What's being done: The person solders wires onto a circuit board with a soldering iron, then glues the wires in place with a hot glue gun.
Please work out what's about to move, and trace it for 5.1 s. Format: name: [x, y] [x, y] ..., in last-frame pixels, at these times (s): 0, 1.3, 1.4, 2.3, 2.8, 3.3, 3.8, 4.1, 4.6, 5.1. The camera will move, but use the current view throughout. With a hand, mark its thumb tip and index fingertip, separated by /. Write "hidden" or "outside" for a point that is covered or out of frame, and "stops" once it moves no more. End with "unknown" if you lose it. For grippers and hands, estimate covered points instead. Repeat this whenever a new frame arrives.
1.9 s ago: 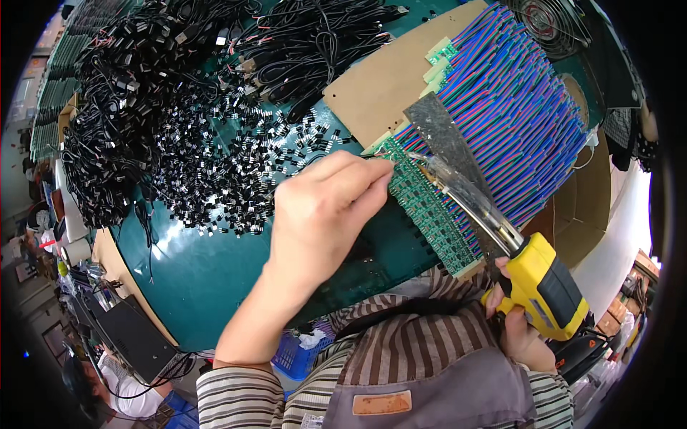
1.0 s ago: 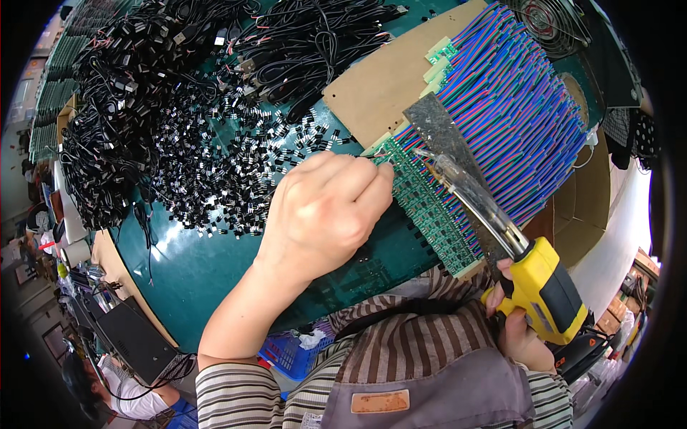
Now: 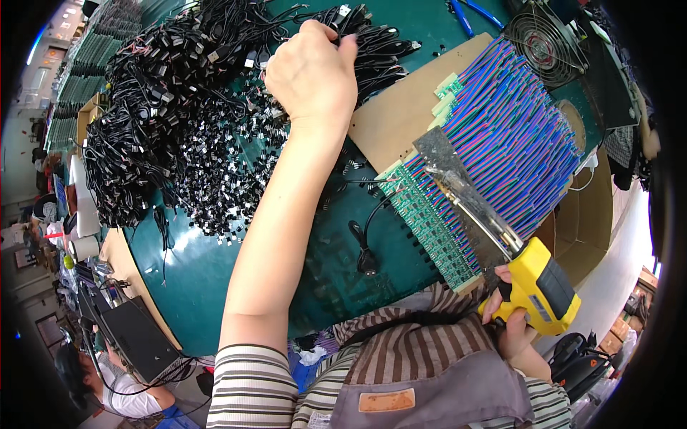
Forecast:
yellow soldering gun: [526, 268] [505, 253] [499, 252] [519, 232] [516, 239] [521, 235] [522, 293] [515, 289] stops
black USB cable: [341, 39] [404, 304] [410, 309] [404, 297] [405, 298] [380, 279] [361, 212] [369, 217] [369, 267] [370, 267]
left hand: [357, 40]/[324, 40] [425, 304]/[428, 297] [428, 312]/[433, 308] [430, 291]/[430, 284] [425, 294]/[425, 288] [415, 263]/[411, 263] [389, 195]/[382, 200] [394, 201]/[386, 201] [387, 193]/[379, 196] [393, 194]/[387, 196]
right hand: [516, 321]/[500, 273] [450, 302]/[456, 291] [450, 306]/[455, 293] [450, 290]/[448, 275] [448, 298]/[460, 267] [456, 294]/[476, 247] [494, 329]/[491, 304] [488, 322]/[488, 302] [485, 324]/[487, 302] [483, 325]/[485, 303]

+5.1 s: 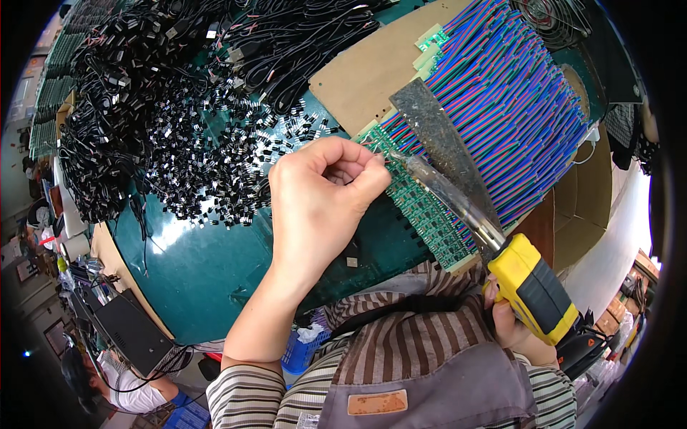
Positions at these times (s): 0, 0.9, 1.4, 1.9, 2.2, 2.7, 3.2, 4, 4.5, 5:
yellow soldering gun: [515, 268] [519, 271] [515, 275] [535, 267] [537, 263] [538, 263] [540, 260] [517, 273] stops
black USB cable: [352, 247] [352, 250] [353, 251] [356, 252] [349, 204] [319, 211] stops
black USB cable: hidden hidden hidden hidden hidden [306, 31] [323, 179] [356, 186] stops
left hand: [374, 163]/[367, 165] [372, 169]/[366, 169] [378, 168]/[369, 169] [378, 167]/[370, 168] [376, 172]/[368, 168] [334, 20]/[330, 11] [360, 163]/[367, 150] [375, 192]/[386, 176] stops
right hand: [481, 309]/[484, 284] [491, 309]/[489, 281] [485, 309]/[486, 287] [509, 320]/[505, 254] [518, 314]/[506, 252] [523, 316]/[504, 251] [517, 309]/[503, 254] [487, 312]/[490, 286] stops

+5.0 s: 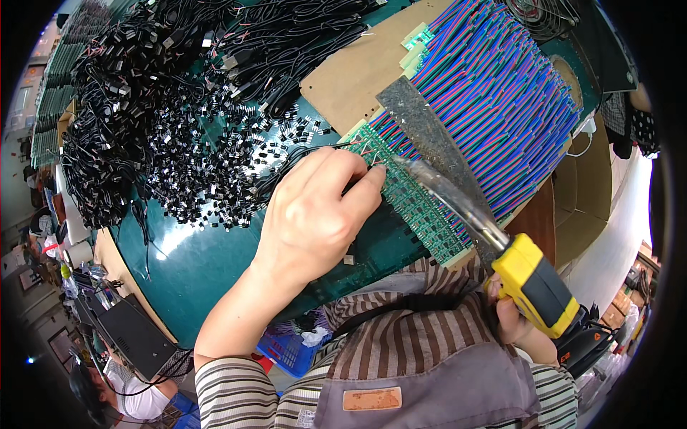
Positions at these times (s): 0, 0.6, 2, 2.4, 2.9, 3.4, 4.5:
yellow soldering gun: [520, 268] [517, 271] [542, 252] [543, 250] [537, 258] [518, 270] [520, 276]
black USB cable: [351, 184] [359, 189] [377, 171] [305, 196] hidden hidden hidden
black USB cable: hidden hidden [304, 67] [329, 46] [339, 144] [376, 173] [381, 171]
left hand: [366, 191]/[379, 172] [368, 194]/[381, 172] [364, 205]/[380, 180] [350, 40]/[338, 25] [358, 137]/[364, 123] [373, 197]/[384, 178] [372, 202]/[385, 178]
right hand: [488, 306]/[491, 281] [489, 308]/[491, 279] [522, 299]/[502, 248] [526, 296]/[503, 248] [518, 304]/[501, 247] [495, 307]/[491, 281] [495, 312]/[494, 283]

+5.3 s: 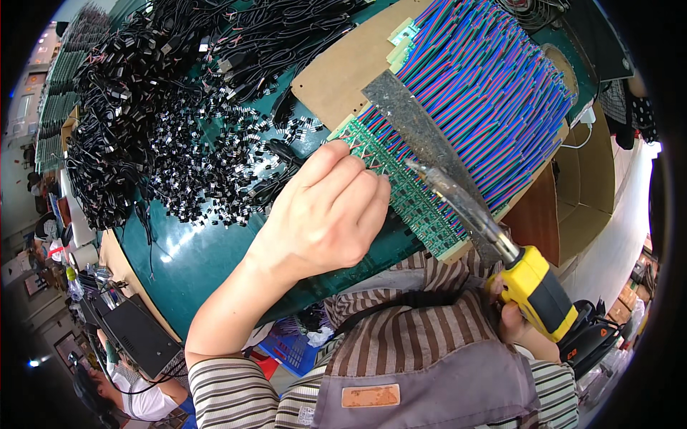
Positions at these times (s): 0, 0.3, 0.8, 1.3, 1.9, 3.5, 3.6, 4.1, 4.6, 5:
yellow soldering gun: [524, 275] [528, 266] [532, 256] [534, 257] [533, 259] [520, 277] [518, 277] [511, 277] [522, 278] [528, 272]
black USB cable: [380, 172] [378, 172] [335, 169] [292, 168] hidden hidden hidden hidden hidden hidden
black USB cable: hidden hidden hidden [251, 106] [389, 167] [361, 189] [362, 191] [389, 182] stops
left hand: [368, 204]/[380, 178] [367, 205]/[379, 178] [300, 131]/[300, 111] [247, 60]/[245, 53] [370, 194]/[385, 174] [360, 206]/[382, 181] [361, 205]/[383, 180] [366, 210]/[385, 191] [369, 208]/[387, 191] [365, 212]/[384, 193]
right hand: [494, 308]/[496, 283] [503, 301]/[495, 286] [518, 301]/[506, 240] [517, 305]/[504, 250] [516, 311]/[504, 251] [492, 308]/[492, 285] [494, 307]/[492, 283] [490, 310]/[494, 282] [495, 311]/[497, 280] [505, 307]/[497, 280]

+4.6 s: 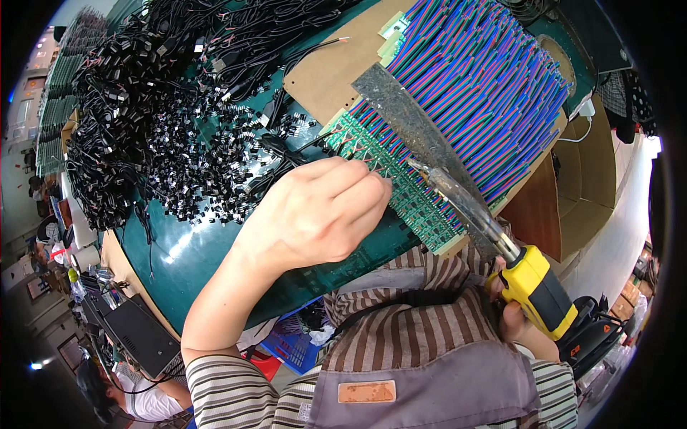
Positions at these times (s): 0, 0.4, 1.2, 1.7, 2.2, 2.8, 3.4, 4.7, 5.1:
black USB cable: [279, 97] [279, 97] [341, 201] [372, 255] [380, 261] stops
left hand: [366, 203]/[382, 185] [362, 207]/[380, 188] [303, 92]/[325, 70] [372, 203]/[391, 182] [371, 212]/[388, 182] [375, 206]/[391, 185] [380, 192]/[380, 183] stops
right hand: [497, 308]/[498, 276] [506, 304]/[498, 277] [513, 300]/[500, 286] [495, 305]/[492, 283] [489, 307]/[490, 283] [506, 309]/[499, 289] [503, 306]/[497, 285] [489, 310]/[492, 287] [508, 311]/[499, 288]

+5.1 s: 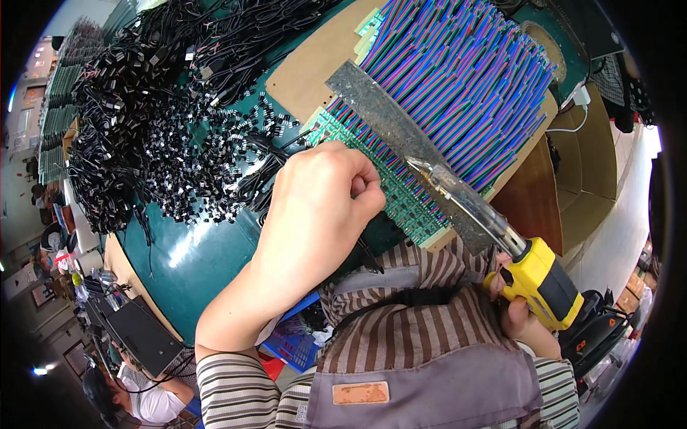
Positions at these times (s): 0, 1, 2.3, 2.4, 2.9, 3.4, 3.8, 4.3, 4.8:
yellow soldering gun: [528, 266] [541, 225] [560, 213] [564, 211] [559, 223] [550, 238] [536, 241] [488, 218] [559, 190]
black USB cable: [368, 254] [353, 244] [353, 244] [353, 244] [353, 244] [353, 244] hidden hidden hidden
bunch of black USB cables: [245, 49] [243, 42] [251, 108] [259, 113] stops
black USB cable: hidden hidden hidden hidden [275, 115] [374, 188] [384, 212] [300, 233] [287, 200]
left hand: [364, 189]/[363, 181] [259, 32]/[230, 8] [281, 46]/[239, 62] [212, 38]/[214, 32] [292, 104]/[286, 97] [364, 200]/[377, 191] [373, 212]/[381, 207] [393, 259]/[392, 250] [381, 234]/[386, 225]
right hand: [506, 307]/[497, 284] [537, 273]/[512, 223] [554, 251]/[536, 218] [557, 250]/[537, 217] [549, 268]/[526, 229] [543, 285]/[511, 227] [480, 304]/[484, 245] [410, 259]/[423, 238] [489, 243]/[510, 194]

